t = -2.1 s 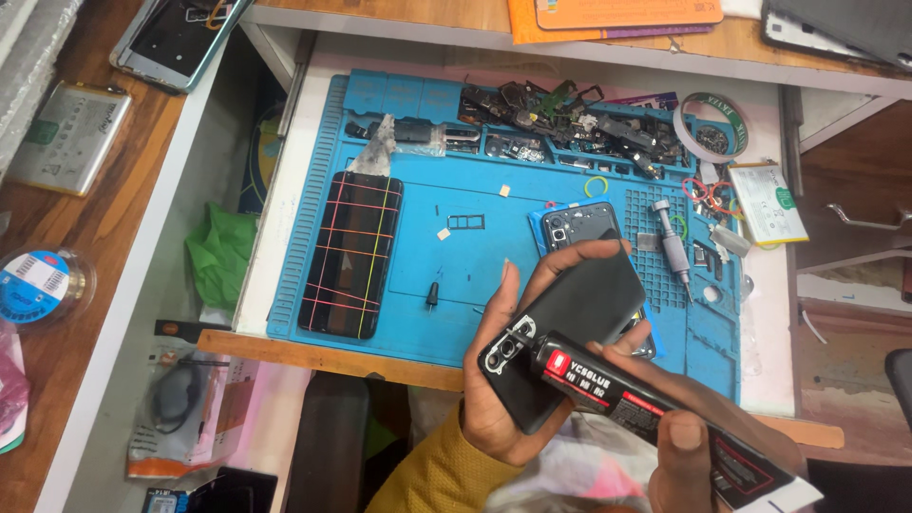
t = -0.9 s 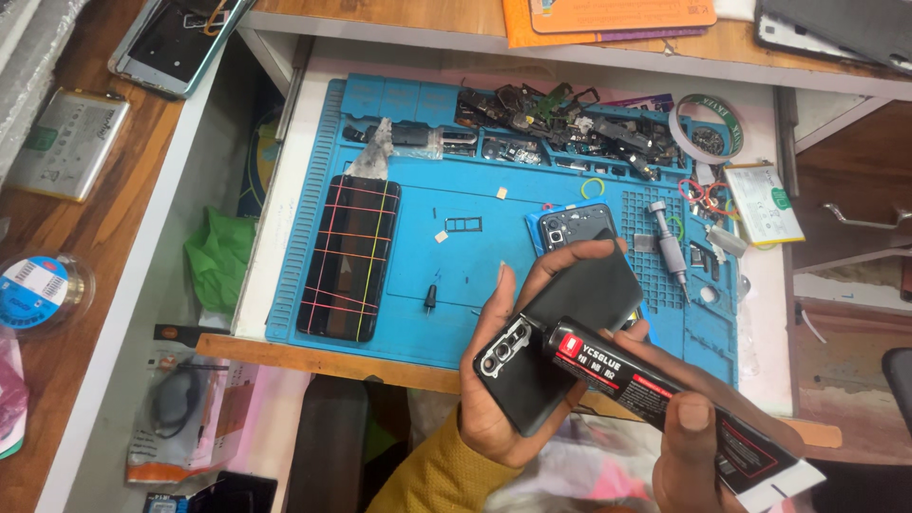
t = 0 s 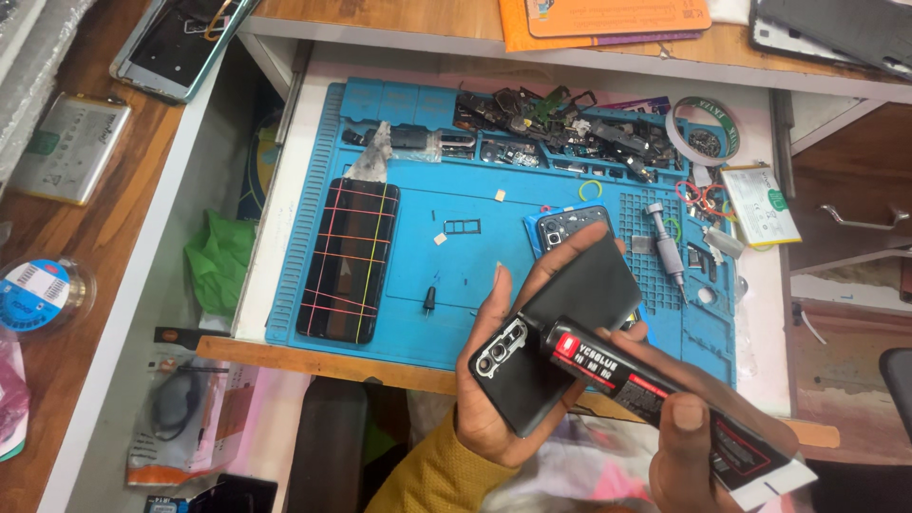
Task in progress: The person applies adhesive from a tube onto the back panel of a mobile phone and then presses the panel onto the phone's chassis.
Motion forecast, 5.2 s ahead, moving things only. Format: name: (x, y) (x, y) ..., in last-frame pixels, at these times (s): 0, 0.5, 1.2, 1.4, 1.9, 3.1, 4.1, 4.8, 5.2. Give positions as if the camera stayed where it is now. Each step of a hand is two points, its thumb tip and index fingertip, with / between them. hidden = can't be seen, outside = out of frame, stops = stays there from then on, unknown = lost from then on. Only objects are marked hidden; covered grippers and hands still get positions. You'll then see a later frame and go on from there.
black and red glue tube: (673, 403) (678, 398) (679, 398) (690, 389) (690, 386) (703, 372) (705, 369) (716, 361) (716, 360)
right hand: (685, 395)/(643, 355) (693, 392)/(650, 349) (693, 386)/(656, 346) (698, 383)/(662, 341) (699, 374)/(662, 334) (709, 362)/(676, 329) (717, 359)/(679, 324) (729, 348)/(695, 311) (729, 342)/(691, 313)

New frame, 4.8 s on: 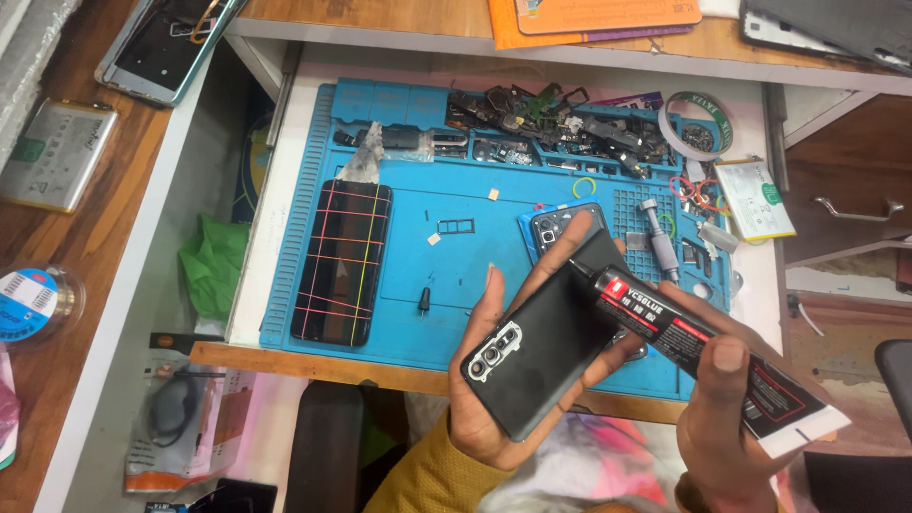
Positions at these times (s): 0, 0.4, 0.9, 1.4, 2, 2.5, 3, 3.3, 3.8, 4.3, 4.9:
black and red glue tube: (711, 353) (711, 352) (717, 346) (720, 344) (722, 341) (727, 337) (735, 328) (737, 327) (748, 325) (743, 303) (749, 353)
left hand: (488, 264)/(585, 223) (486, 263)/(581, 221) (485, 265)/(585, 224) (483, 263)/(586, 226) (484, 264)/(588, 229) (483, 264)/(588, 228) (482, 264)/(589, 227) (483, 263)/(589, 228) (487, 270)/(581, 226) (578, 386)/(488, 204) (444, 280)/(544, 220)
right hand: (724, 340)/(690, 304) (724, 334)/(686, 306) (728, 331)/(687, 308) (730, 326)/(692, 307) (734, 323)/(696, 309) (738, 321)/(696, 303) (744, 309)/(703, 291) (744, 307)/(703, 286) (775, 307)/(723, 280) (798, 283)/(727, 244) (801, 350)/(707, 303)

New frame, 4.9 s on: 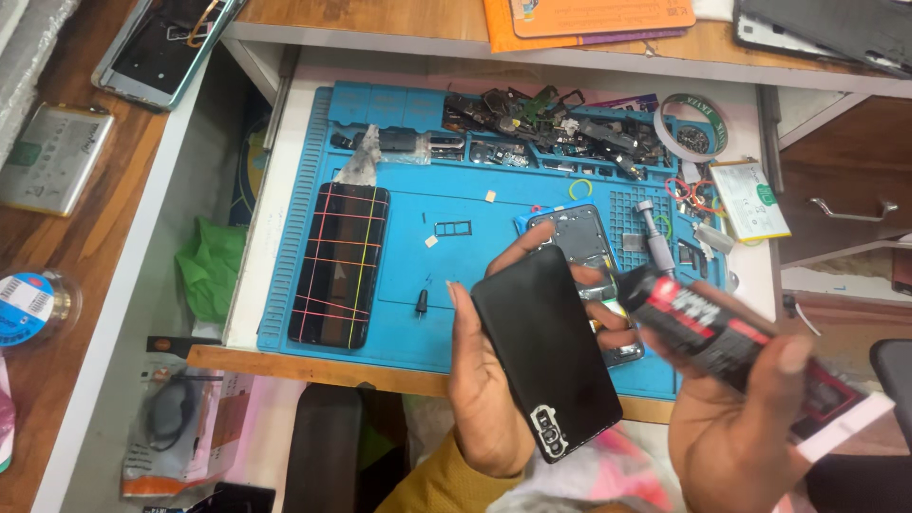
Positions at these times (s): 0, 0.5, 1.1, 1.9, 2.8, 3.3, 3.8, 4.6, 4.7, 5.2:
black phone back panel: (547, 351) (570, 360) (571, 363) (576, 367) (572, 364) stops
black and red glue tube: (748, 356) (674, 386) (719, 368) (700, 367) (683, 382) (696, 388) (690, 391) (699, 378) (698, 378) (688, 382)
left hand: (444, 284)/(543, 224) (466, 293)/(573, 241) (475, 291)/(582, 245) (479, 286)/(586, 246) (482, 289)/(590, 250) (486, 294)/(587, 249) (483, 297)/(581, 247) (480, 300)/(573, 244) stops
right hand: (800, 353)/(706, 306) (695, 386)/(644, 333) (762, 366)/(688, 314) (733, 354)/(661, 309) (710, 379)/(654, 332) (721, 384)/(665, 341) (715, 387)/(660, 342) (725, 367)/(669, 330) (724, 371)/(668, 334) (718, 369)/(661, 326)

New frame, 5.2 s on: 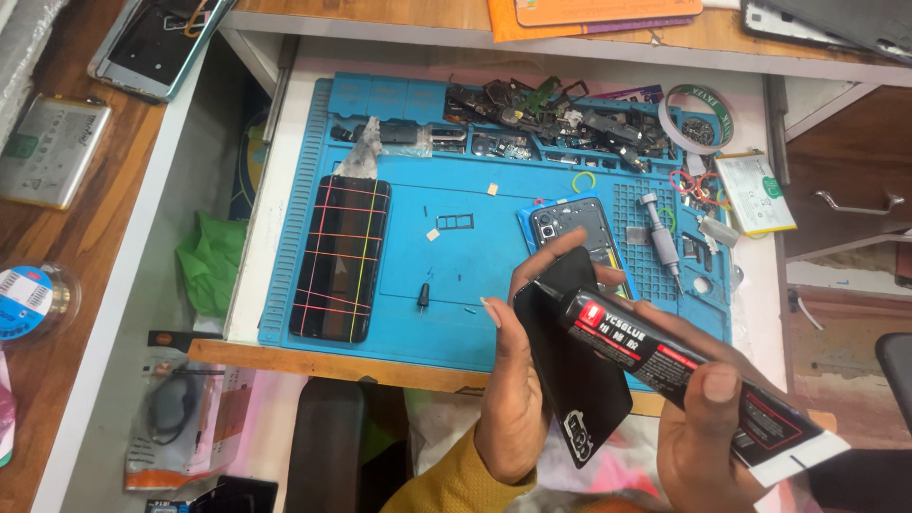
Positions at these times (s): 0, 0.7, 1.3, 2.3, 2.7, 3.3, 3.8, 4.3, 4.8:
black and red glue tube: (693, 378) (705, 375) (709, 366) (710, 367) (718, 358) (716, 362) (721, 360) (723, 356) (758, 340)
left hand: (478, 299)/(574, 238) (479, 302)/(574, 238) (478, 297)/(569, 235) (482, 298)/(577, 236) (482, 300)/(579, 237) (482, 300)/(581, 237) (478, 305)/(578, 237) (480, 305)/(577, 239) (477, 314)/(555, 229)
right hand: (724, 365)/(664, 321) (734, 364)/(677, 325) (737, 358)/(682, 325) (736, 355)/(684, 329) (742, 352)/(690, 316) (743, 352)/(691, 322) (746, 352)/(695, 321) (747, 353)/(696, 318) (811, 324)/(733, 282)

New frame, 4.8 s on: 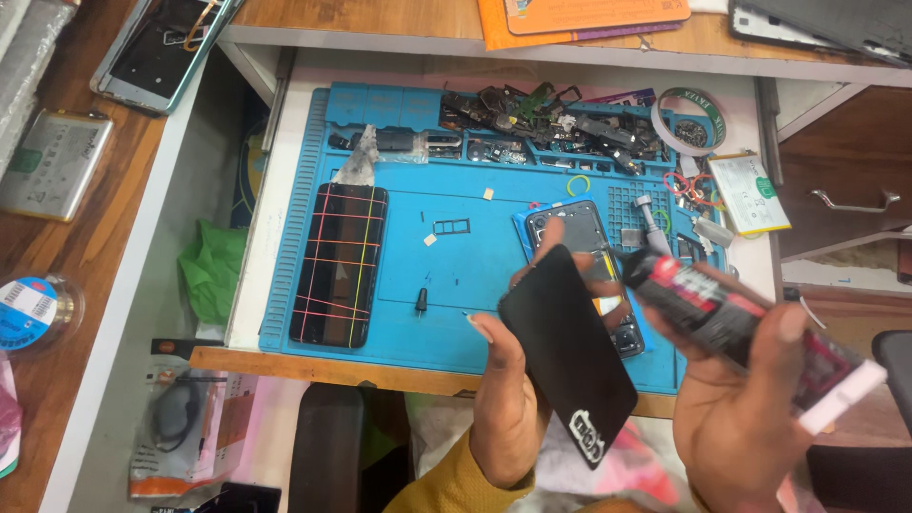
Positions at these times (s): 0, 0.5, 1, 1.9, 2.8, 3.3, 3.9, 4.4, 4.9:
black phone back panel: (567, 356) (612, 317) (602, 362) (569, 340) (569, 341) (568, 342) (557, 332) (549, 327) (545, 326)
black and red glue tube: (750, 336) (740, 238) (732, 254) (657, 417) (648, 417) (653, 412) (645, 412) (646, 406) (636, 409)
left hand: (467, 316)/(546, 229) (577, 402)/(513, 222) (518, 279)/(646, 263) (512, 275)/(599, 264) (511, 273)/(604, 262) (509, 273)/(606, 258) (503, 282)/(586, 241) (498, 276)/(574, 236) (496, 280)/(570, 238)
right hand: (800, 318)/(724, 279) (792, 253)/(714, 224) (808, 247)/(706, 225) (656, 402)/(612, 357) (647, 403)/(607, 366) (655, 399)/(610, 359) (649, 396)/(609, 363) (654, 392)/(612, 355) (644, 402)/(602, 359)

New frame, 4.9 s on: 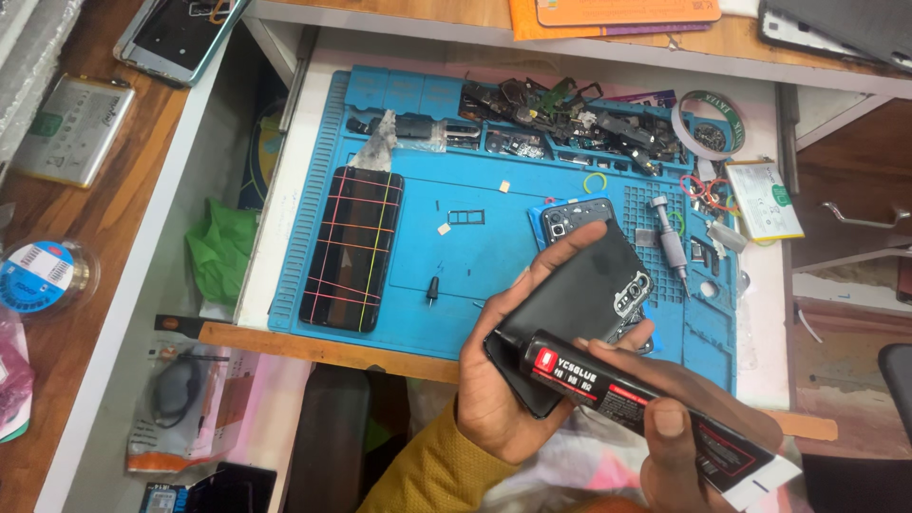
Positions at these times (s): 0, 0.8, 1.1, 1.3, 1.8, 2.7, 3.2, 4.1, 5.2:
black and red glue tube: (653, 408) (668, 397) (666, 397) (662, 401) (674, 392) (670, 393) (681, 383) (678, 387) (688, 372)
left hand: (521, 269)/(596, 232) (508, 258)/(597, 229) stops
right hand: (665, 399)/(618, 357) (676, 384)/(633, 345) (674, 380)/(633, 344) (672, 389)/(630, 348) (679, 382)/(637, 344) (680, 374)/(643, 340) (695, 361)/(655, 329) (691, 374)/(650, 338) (708, 351)/(668, 316)

